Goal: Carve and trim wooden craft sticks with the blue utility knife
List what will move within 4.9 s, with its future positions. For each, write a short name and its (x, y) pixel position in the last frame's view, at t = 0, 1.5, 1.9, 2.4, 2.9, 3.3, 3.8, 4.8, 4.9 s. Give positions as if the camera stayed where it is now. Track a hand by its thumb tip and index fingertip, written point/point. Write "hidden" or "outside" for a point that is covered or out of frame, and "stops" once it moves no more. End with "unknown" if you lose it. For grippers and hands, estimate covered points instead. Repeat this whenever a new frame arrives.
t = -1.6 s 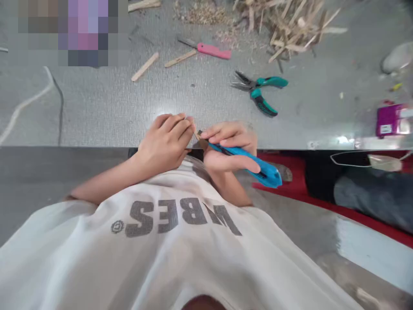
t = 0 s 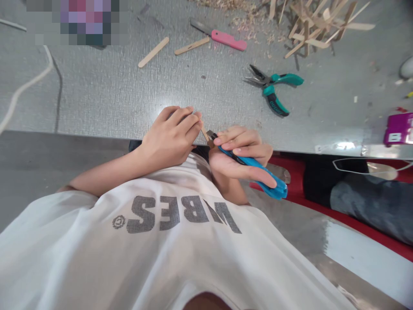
blue utility knife: (249, 163) (259, 183) (259, 154) (259, 152) (258, 152) (257, 153) (257, 152) (250, 159) (250, 158)
right hand: (273, 179)/(232, 152) (270, 207)/(248, 166) (287, 174)/(243, 145) (284, 169)/(239, 144) (283, 172)/(239, 146) (278, 174)/(239, 145) (278, 171)/(237, 144) (263, 172)/(227, 142) (264, 168)/(227, 143)

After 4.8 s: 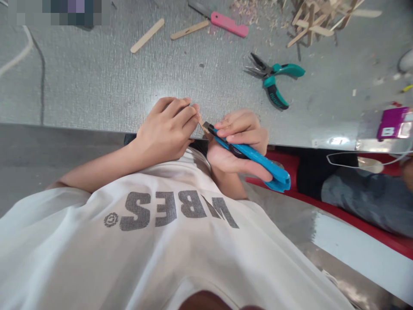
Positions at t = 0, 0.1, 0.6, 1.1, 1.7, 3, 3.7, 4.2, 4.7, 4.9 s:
blue utility knife: (248, 153) (248, 153) (246, 156) (247, 159) (250, 159) (265, 152) (257, 153) (256, 155) (259, 152) (257, 156)
left hand: (186, 133)/(204, 119) (186, 133)/(204, 119) (186, 132)/(204, 120) (186, 133)/(204, 120) (186, 134)/(202, 119) (194, 136)/(188, 137) (189, 138)/(188, 137) (191, 139)/(195, 134) (195, 138)/(196, 133) (198, 138)/(195, 132)
right hand: (261, 166)/(225, 136) (262, 162)/(225, 137) (262, 169)/(230, 142) (261, 174)/(231, 139) (271, 192)/(236, 147) (281, 156)/(240, 139) (284, 159)/(236, 145) (265, 170)/(228, 150) (270, 153)/(236, 140) (280, 165)/(240, 148)

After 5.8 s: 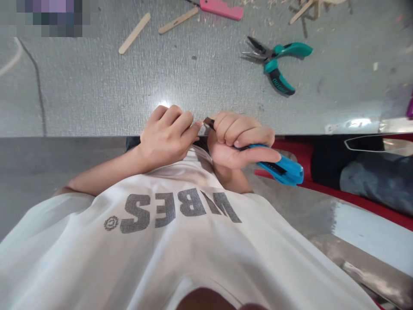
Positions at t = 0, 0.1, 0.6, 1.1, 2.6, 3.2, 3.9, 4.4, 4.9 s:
left hand: (197, 135)/(196, 127) (198, 136)/(196, 127) (197, 135)/(196, 128) (195, 134)/(193, 131) (194, 138)/(191, 135) (195, 136)/(191, 133) (196, 137)/(192, 133) stops
right hand: (274, 155)/(232, 145) (274, 156)/(233, 146) (271, 154)/(233, 144) (248, 138)/(226, 137) (272, 149)/(233, 142) (267, 149)/(235, 144) (275, 156)/(238, 145) (268, 156)/(233, 145) (269, 157)/(233, 146)

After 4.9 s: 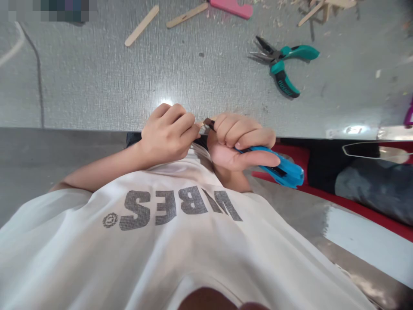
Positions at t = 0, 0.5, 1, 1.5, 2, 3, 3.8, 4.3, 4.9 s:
blue utility knife: (256, 152) (257, 152) (256, 151) (257, 152) (252, 157) hidden (261, 90) (201, 97) (191, 92)
thin carved wooden stick: (201, 125) (201, 124) (201, 124) (201, 124) (201, 124) (208, 115) stops
clear plastic drink bottle: hidden hidden hidden hidden hidden hidden hidden outside (102, 72)
left hand: (197, 135)/(196, 132) (198, 135)/(196, 131) (197, 134)/(196, 132) (198, 135)/(197, 132) (197, 134)/(192, 134) (178, 118)/(184, 122) outside outside (144, 113)/(120, 64)
right hand: (275, 158)/(237, 146) (276, 160)/(235, 147) (273, 162)/(234, 148) (278, 160)/(237, 148) (249, 157)/(230, 150) unknown

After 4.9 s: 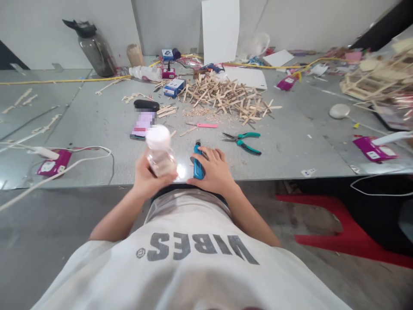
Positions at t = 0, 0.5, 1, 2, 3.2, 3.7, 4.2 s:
clear plastic drink bottle: (161, 157) (185, 201) (186, 210) (213, 247) (269, 239) (225, 218) (203, 208)
white bottle cap: (157, 136) (205, 197) (206, 214) (228, 162) hidden hidden (233, 180)
left hand: (175, 171)/(164, 152) (188, 211)/(191, 186) (184, 224)/(194, 208) (215, 233)/(234, 187) unknown
right hand: (186, 179)/(191, 158) (189, 202)/(204, 191) (194, 222)/(210, 208) (219, 169)/(218, 156) unknown

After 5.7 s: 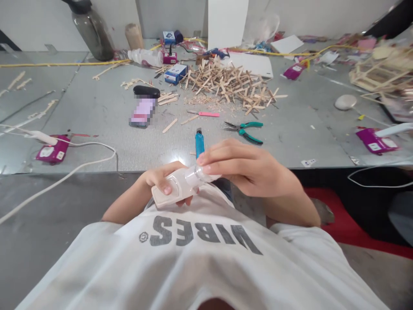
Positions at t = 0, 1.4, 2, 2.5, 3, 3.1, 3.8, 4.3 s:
blue utility knife: (200, 146) (200, 146) (200, 146) (200, 149) (204, 142) (209, 137) (256, 138) (252, 147)
clear plastic drink bottle: (177, 185) (181, 193) (191, 191) (129, 116) (104, 104) (102, 104) (105, 107) (105, 107)
white bottle cap: (210, 171) (212, 183) (215, 177) (119, 94) (90, 90) (88, 89) (92, 89) (92, 89)
left hand: (168, 198)/(194, 193) (166, 204)/(194, 205) (195, 215)/(192, 194) (149, 134)/(136, 127) unknown
right hand: (219, 171)/(202, 179) (220, 184)/(204, 191) (209, 173)/(221, 179) (211, 150)/(195, 146) (207, 143)/(196, 139) (210, 140)/(199, 135) (252, 140)/(225, 125) (242, 144)/(222, 140)

